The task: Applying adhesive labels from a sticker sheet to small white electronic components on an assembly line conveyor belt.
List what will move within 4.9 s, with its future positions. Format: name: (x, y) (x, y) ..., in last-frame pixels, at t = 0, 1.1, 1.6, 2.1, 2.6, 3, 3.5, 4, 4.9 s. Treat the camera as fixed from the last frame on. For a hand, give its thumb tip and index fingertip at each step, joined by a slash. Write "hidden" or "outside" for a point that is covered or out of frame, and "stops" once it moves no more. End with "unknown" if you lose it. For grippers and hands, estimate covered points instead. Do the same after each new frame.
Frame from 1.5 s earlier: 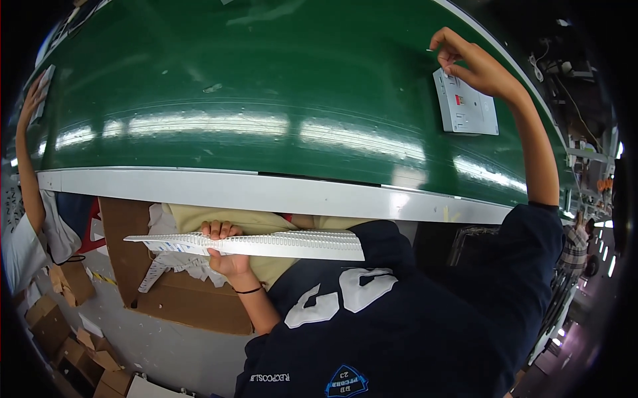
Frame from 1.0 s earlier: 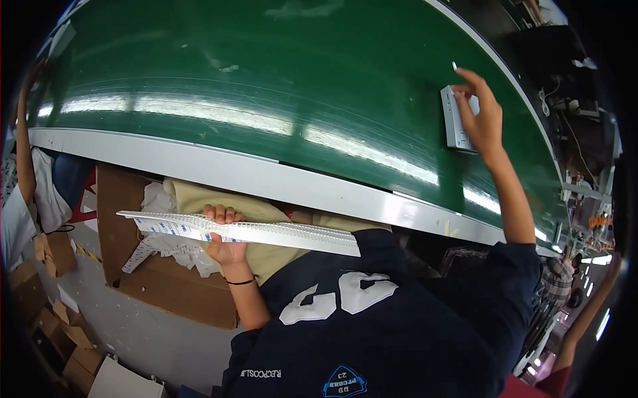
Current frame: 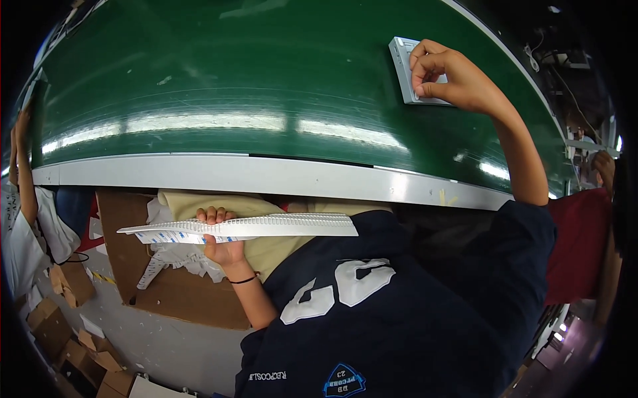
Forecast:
white 3M sticker sheet: (242, 228) (235, 238) (228, 248) (229, 255) (229, 252) (231, 239) (247, 234) (232, 228) (227, 217)
white keypad device: (421, 72) (403, 52) (359, 39) (359, 39) (359, 39) (359, 39) (359, 39) (359, 39) (323, 29)
small white adhesive pad: hidden hidden hidden hidden hidden (305, 255) outside outside outside
left hand: (211, 236)/(203, 217) (217, 248)/(205, 226) (250, 249)/(232, 226) (259, 242)/(237, 230) (259, 237)/(241, 228) (249, 233)/(233, 222) (231, 235)/(222, 215) (238, 232)/(228, 211) (250, 225)/(240, 206)
right hand: (426, 92)/(429, 94) (401, 94)/(386, 70) (327, 209)/(311, 177) (288, 239)/(278, 226) (290, 239)/(285, 231) (321, 237)/(318, 246) (414, 17)/(413, 16) (396, 15)/(396, 10) (389, 27)/(379, 10)

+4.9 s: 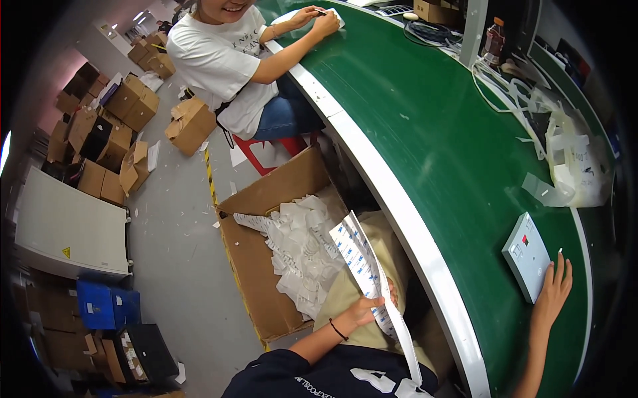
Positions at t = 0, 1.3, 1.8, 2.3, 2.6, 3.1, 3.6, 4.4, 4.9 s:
white 3M sticker sheet: (377, 284) hidden (374, 301) (373, 300) (378, 292) (378, 287) (378, 286) (373, 292) (370, 301)
white keypad device: (528, 257) (518, 238) (513, 228) (507, 217) (511, 215) (504, 206) (498, 189) (488, 174) (482, 165)
right hand: (547, 279)/(553, 265) (529, 280)/(537, 254) (524, 276)/(530, 249) (518, 279)/(527, 261) (517, 265)/(520, 260) (515, 253)/(520, 251) (495, 237)/(492, 245) (490, 217)/(482, 226) (479, 209)/(475, 218)

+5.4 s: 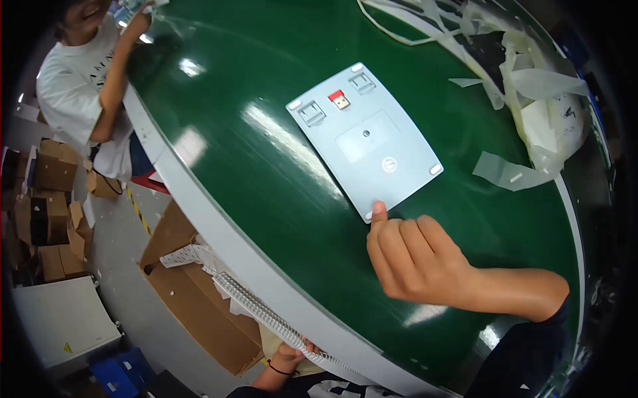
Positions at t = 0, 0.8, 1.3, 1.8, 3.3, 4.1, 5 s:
white 3M sticker sheet: (279, 326) (276, 324) (298, 335) (300, 337) (301, 318) (295, 307) (308, 305)
white keypad device: (365, 139) (329, 135) (329, 115) (317, 100) (102, 51) stops
small white adhesive pad: (436, 169) (413, 150) (396, 137) hidden hidden hidden hidden
left hand: (300, 355)/(307, 331) (306, 363)/(308, 362) (309, 350)/(311, 336) (305, 351)/(308, 332) (282, 300)/(296, 283) (294, 316)/(303, 294) (308, 319)/(317, 300)
right hand: (396, 209)/(398, 225) (326, 108)/(315, 98) (409, 126)/(382, 96) (432, 162)/(396, 122) (297, 314)/(299, 311) unknown

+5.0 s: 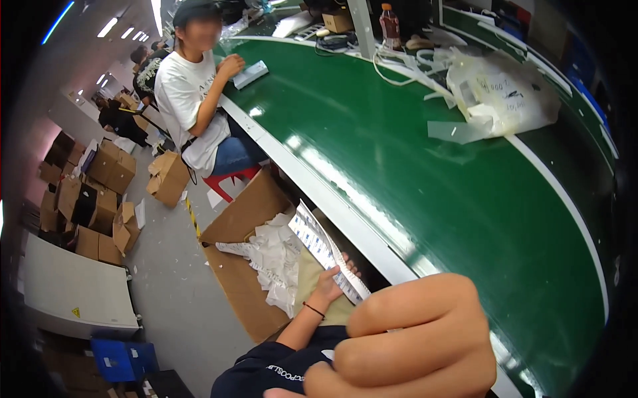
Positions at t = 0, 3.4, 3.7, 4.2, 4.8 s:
white 3M sticker sheet: (337, 261) (335, 280) (332, 286) (322, 270) (317, 284)
left hand: (336, 272)/(344, 259) (323, 274)/(329, 262) (327, 272)/(333, 260) (324, 283)/(325, 261) (333, 300)/(323, 274)

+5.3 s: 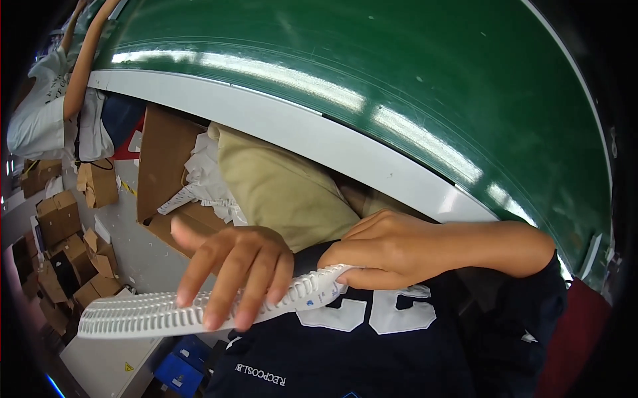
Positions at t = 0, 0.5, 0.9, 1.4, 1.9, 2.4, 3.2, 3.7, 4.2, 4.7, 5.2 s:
white 3M sticker sheet: (239, 306) (285, 291) (276, 285) (278, 289) (283, 289) (279, 294) (297, 283) (293, 219) (253, 217) (263, 204) (261, 194)
left hand: (171, 251)/(196, 302) (204, 239)/(254, 300) (191, 243)/(247, 295) (197, 280)/(252, 299) (305, 279)/(303, 269) (313, 274)/(307, 271) (337, 262)/(319, 268) (336, 234)/(318, 181) (329, 268)/(312, 213) (355, 228)/(336, 207) (352, 224)/(330, 202)
right hand: (347, 273)/(337, 264) (352, 276)/(346, 266) (350, 257)/(345, 243) (354, 256)/(358, 251) (359, 264)/(354, 257) (348, 261)/(348, 258) (362, 262)/(357, 255) (356, 242)/(359, 233) (363, 238)/(365, 225) (372, 225)/(376, 219) unknown

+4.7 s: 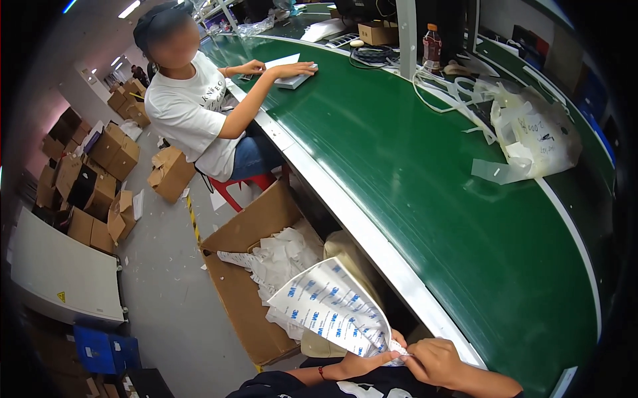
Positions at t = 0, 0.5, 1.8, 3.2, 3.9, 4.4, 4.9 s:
white 3M sticker sheet: (347, 316) (347, 310) (341, 298) (354, 314) (355, 318) (352, 312) (350, 305)
white keypad device: hidden hidden hidden (557, 361) (539, 325) (534, 319) (510, 301)
small white adhesive pad: hidden hidden (413, 327) (583, 310) (539, 265) (529, 256) (524, 251)
left hand: (395, 355)/(393, 338) (394, 352)/(389, 334) (372, 322)/(367, 306) (338, 302)/(345, 287) (338, 304)/(345, 291) unknown

